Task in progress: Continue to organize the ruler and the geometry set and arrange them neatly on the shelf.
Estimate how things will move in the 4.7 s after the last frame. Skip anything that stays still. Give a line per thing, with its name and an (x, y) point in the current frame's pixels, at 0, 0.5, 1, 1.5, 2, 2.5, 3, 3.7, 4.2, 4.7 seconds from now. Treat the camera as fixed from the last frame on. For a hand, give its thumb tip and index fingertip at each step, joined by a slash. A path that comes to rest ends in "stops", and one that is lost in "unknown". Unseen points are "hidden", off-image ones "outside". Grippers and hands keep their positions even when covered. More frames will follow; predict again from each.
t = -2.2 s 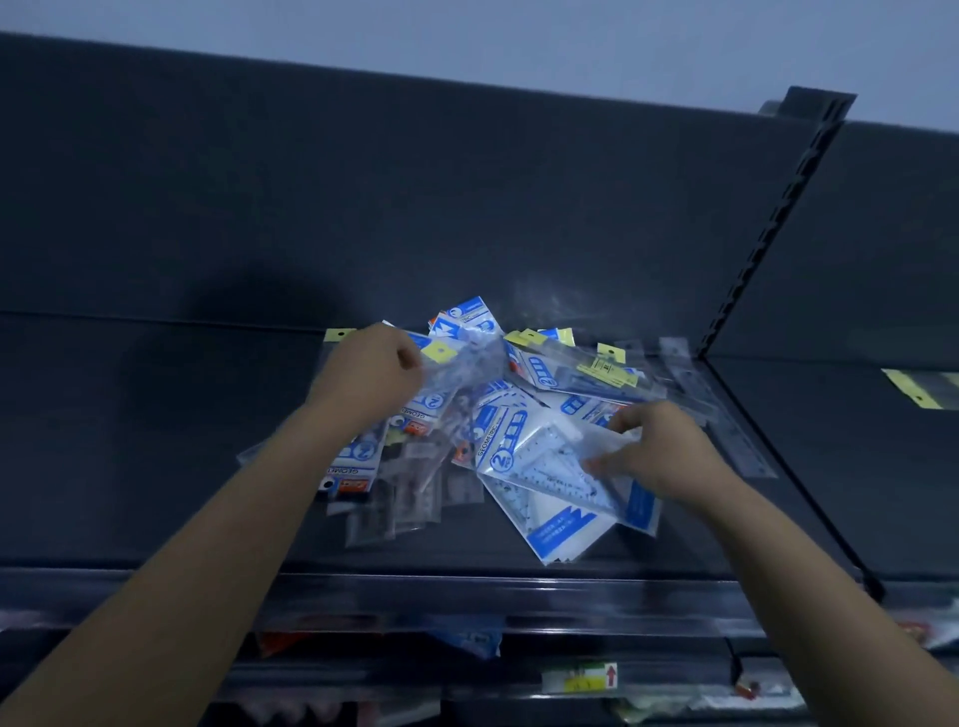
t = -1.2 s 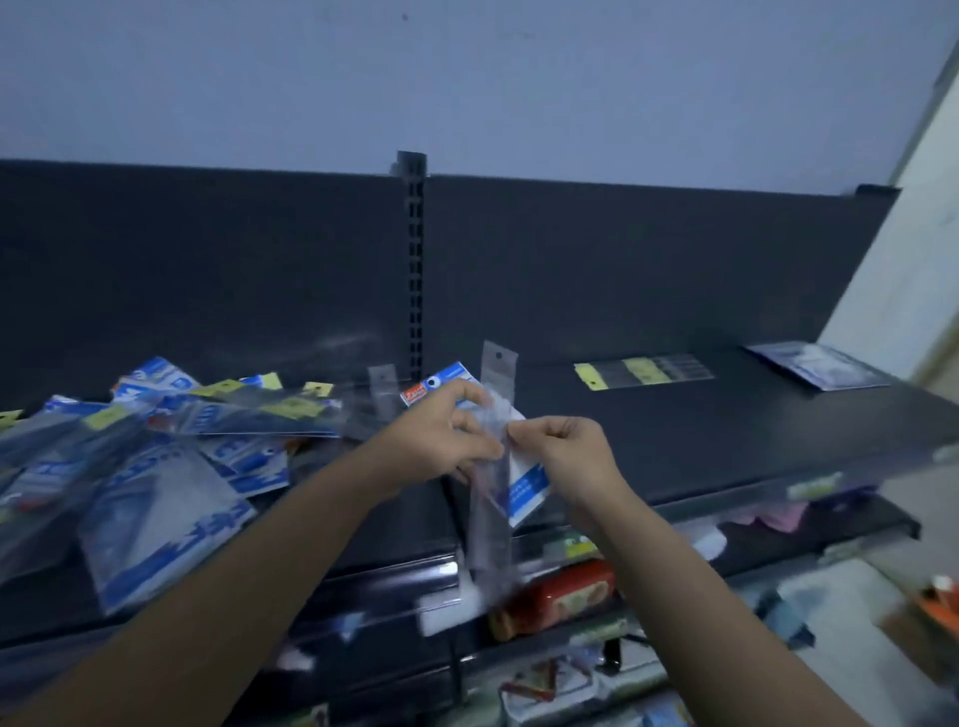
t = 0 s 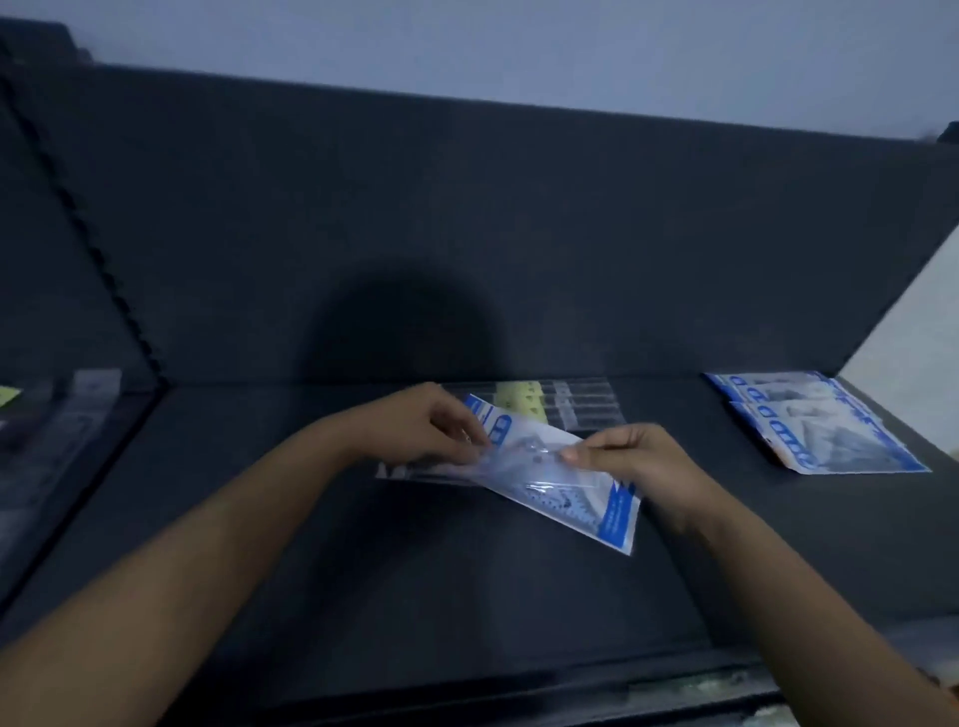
blue and white geometry set packet: (551, 477) (365, 472) (350, 473) (612, 474) (853, 467) (852, 457) hidden hidden hidden hidden
clear ruler in plain sleeve: (472, 471) (264, 399) (298, 400) stops
left hand: (477, 459)/(487, 456) (244, 389)/(256, 385) (281, 396)/(290, 389) (536, 393)/(524, 389) (814, 439)/(795, 428) (808, 423)/(765, 395) (326, 485)/(239, 428) outside outside outside
right hand: (561, 461)/(558, 458) (399, 477)/(401, 442) (384, 480)/(371, 441) (653, 486)/(643, 453) (873, 462)/(880, 435) (853, 426)/(853, 385) (397, 447)/(400, 369) outside outside outside

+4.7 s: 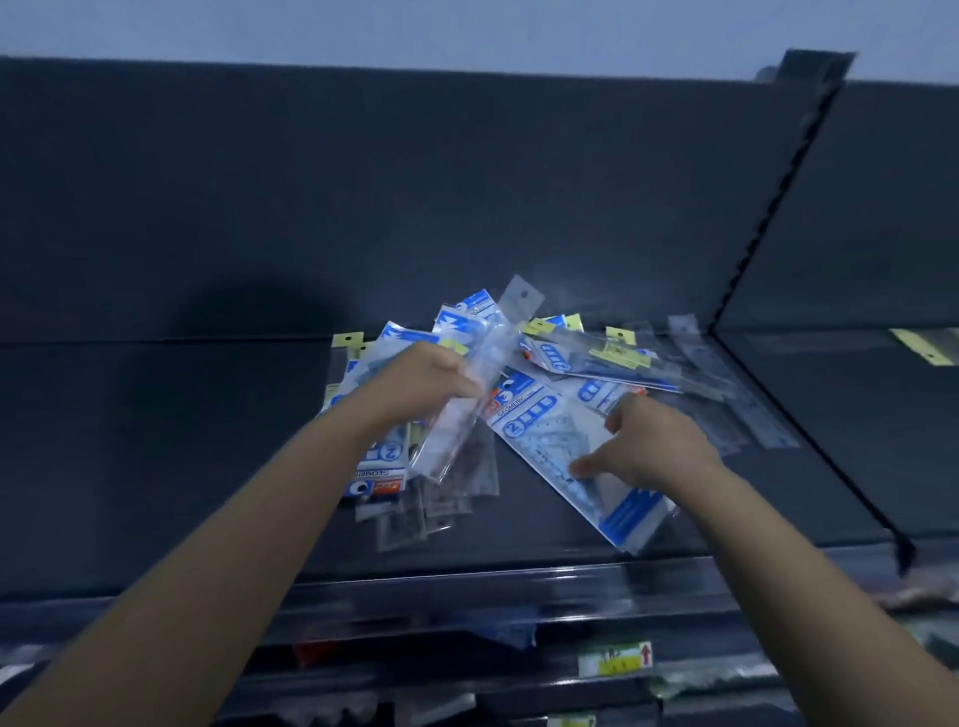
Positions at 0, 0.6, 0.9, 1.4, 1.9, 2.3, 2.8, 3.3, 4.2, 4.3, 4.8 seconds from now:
blue and white geometry set packet: (572, 457) (584, 463) (693, 409) outside (926, 409) (923, 417) outside outside outside stops
clear ruler in plain sleeve: (477, 378) (523, 354) (606, 360) (903, 425) (855, 387) (801, 348) stops
left hand: (476, 392)/(458, 395) (537, 332)/(527, 340) (645, 361)/(633, 329) (927, 424)/(914, 391) (855, 363)/(863, 359) (802, 340)/(810, 336) outside outside outside outside outside
right hand: (566, 466)/(608, 428) (607, 439)/(625, 450) (737, 422)/(771, 419) outside outside outside outside outside outside outside outside

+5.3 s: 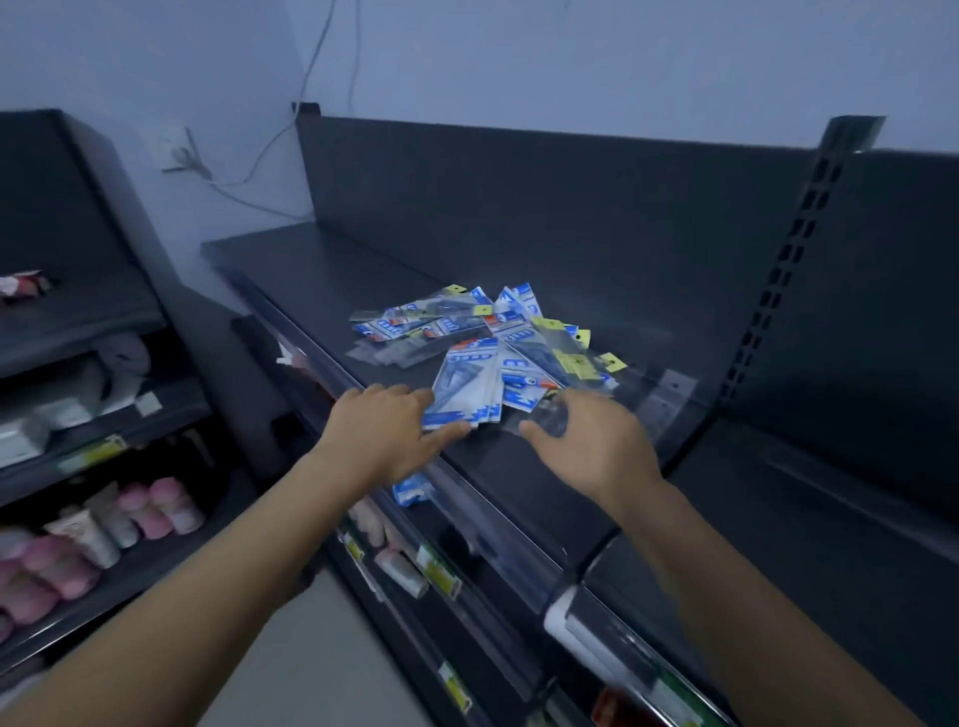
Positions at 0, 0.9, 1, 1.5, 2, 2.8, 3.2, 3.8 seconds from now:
blue and white geometry set packet: (468, 387) (462, 378) (463, 374) (463, 384) (535, 414) outside outside outside
clear ruler in plain sleeve: hidden hidden (431, 376) (463, 343) (578, 408) (841, 549) (844, 494) (782, 467)
left hand: (468, 426)/(425, 411) (434, 357)/(417, 343) (433, 353)/(416, 339) (431, 345)/(430, 348) (544, 414)/(566, 375) (816, 487)/(820, 479) (793, 456)/(792, 449) outside
right hand: (522, 417)/(554, 404) (445, 370)/(479, 370) (452, 370)/(479, 365) (454, 380)/(460, 374) (510, 423)/(529, 412) outside outside outside

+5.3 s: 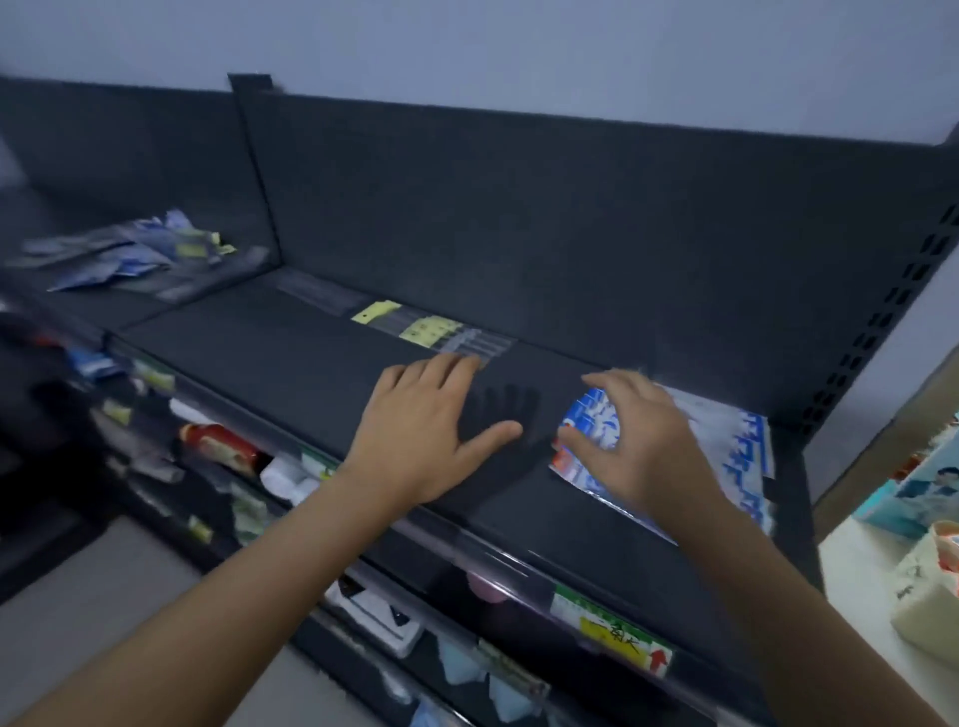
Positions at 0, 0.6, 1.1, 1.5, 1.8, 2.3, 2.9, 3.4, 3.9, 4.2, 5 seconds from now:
blue and white geometry set packet: (97, 273) (97, 273) (97, 273) (97, 273) (104, 272) (85, 260) (68, 280) (216, 295) (337, 354) (387, 394) (388, 409)
clear ruler with yellow label: hidden hidden hidden hidden (55, 249) (28, 241) (53, 243) (229, 289) (352, 348) (394, 303) (389, 313)
left hand: (519, 422)/(479, 356) (0, 339)/outside (13, 287)/outside (50, 256)/(41, 252) (68, 253)/(71, 246) (38, 247)/(37, 246) (44, 247)/(32, 256) (191, 295)/(214, 293) (371, 303)/(383, 297) (385, 275)/(378, 268) (378, 306)/(357, 274)
right hand: (564, 432)/(584, 384) (63, 337)/(101, 293) (51, 272)/(74, 260) (50, 255)/(107, 260) (67, 269)/(117, 257) (73, 258)/(82, 255) (55, 270)/(62, 273) (201, 282)/(215, 289) (327, 336)/(344, 340) (384, 385)/(392, 383) (399, 394)/(397, 388)

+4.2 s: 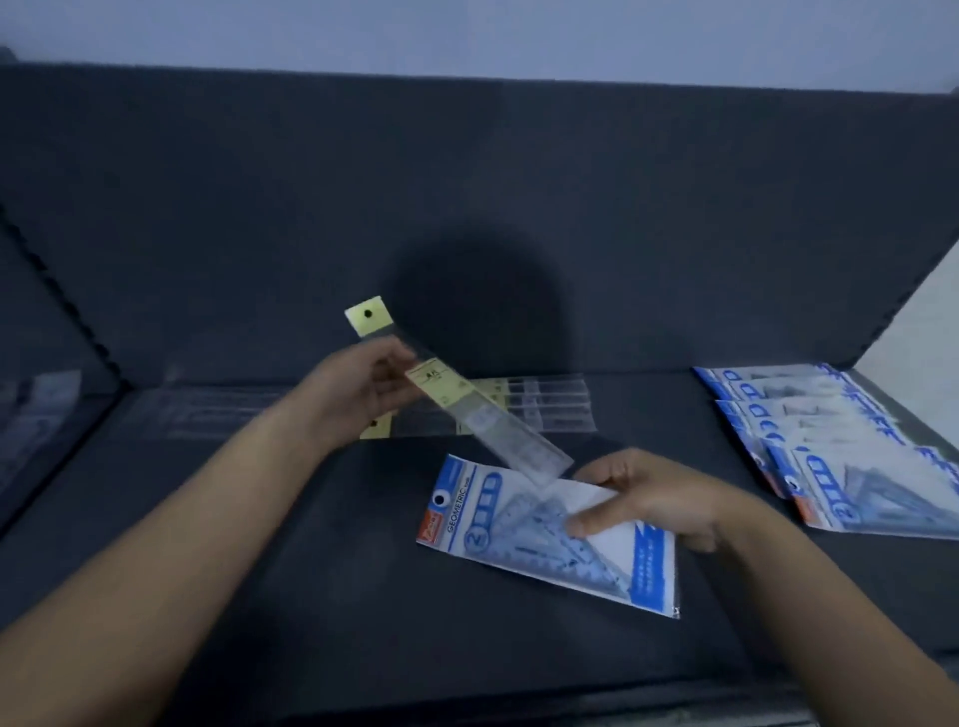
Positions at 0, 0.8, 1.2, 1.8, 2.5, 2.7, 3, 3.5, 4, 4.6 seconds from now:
blue and white geometry set packet: (550, 537) (560, 556) (521, 538) (383, 512) (512, 477) (687, 486) (851, 493) (890, 502) (884, 503) (890, 507)
clear ruler with yellow label: (458, 396) (449, 413) (466, 434) (474, 435) stops
left hand: (413, 357)/(412, 354) (420, 408)/(365, 372) (452, 433)/(403, 409) (342, 507)/(331, 486) (458, 484)/(452, 451) (638, 490)/(620, 459) (799, 495)/(789, 466) (856, 518)/(834, 473) (852, 501)/(855, 461) (913, 534)/(851, 459)
right hand: (566, 533)/(554, 519) (583, 532)/(564, 523) (552, 511)/(536, 504) (406, 476)/(397, 475) (592, 527)/(573, 499) (793, 518)/(787, 525) outside/(955, 521) outside outside outside/(954, 455)

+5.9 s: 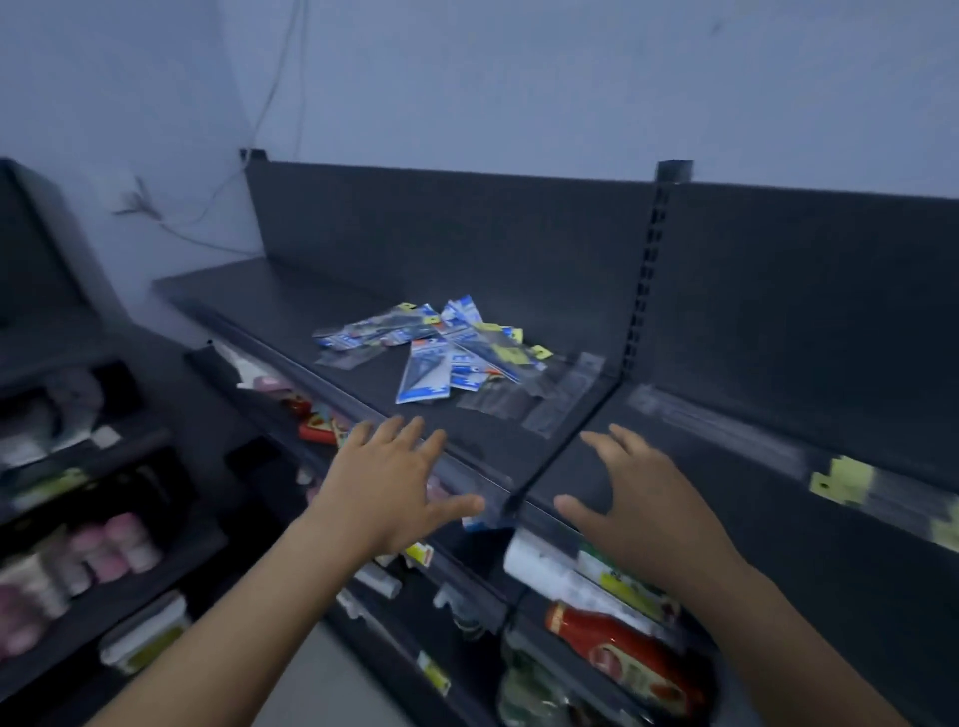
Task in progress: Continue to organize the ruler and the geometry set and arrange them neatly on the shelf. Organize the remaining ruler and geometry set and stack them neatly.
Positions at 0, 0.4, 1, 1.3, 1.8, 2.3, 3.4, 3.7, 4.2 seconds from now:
blue and white geometry set packet: (427, 370) (427, 370) (427, 370) (423, 370) (406, 377) (419, 349) outside outside outside
clear ruler with yellow label: (378, 330) (378, 330) (382, 326) (393, 324) (378, 332) (422, 319) (889, 533) (947, 565) outside
left hand: (485, 501)/(449, 416) (384, 407)/(363, 375) (384, 324)/(383, 325) (385, 324)/(389, 320) (382, 314)/(386, 309) (417, 294)/(432, 293) (815, 461)/(823, 448) (905, 526)/(893, 522) outside
right hand: (551, 489)/(578, 417) (420, 392)/(442, 363) (410, 347)/(426, 340) (418, 358)/(436, 354) (402, 375)/(425, 367) (418, 348)/(435, 344) outside outside outside

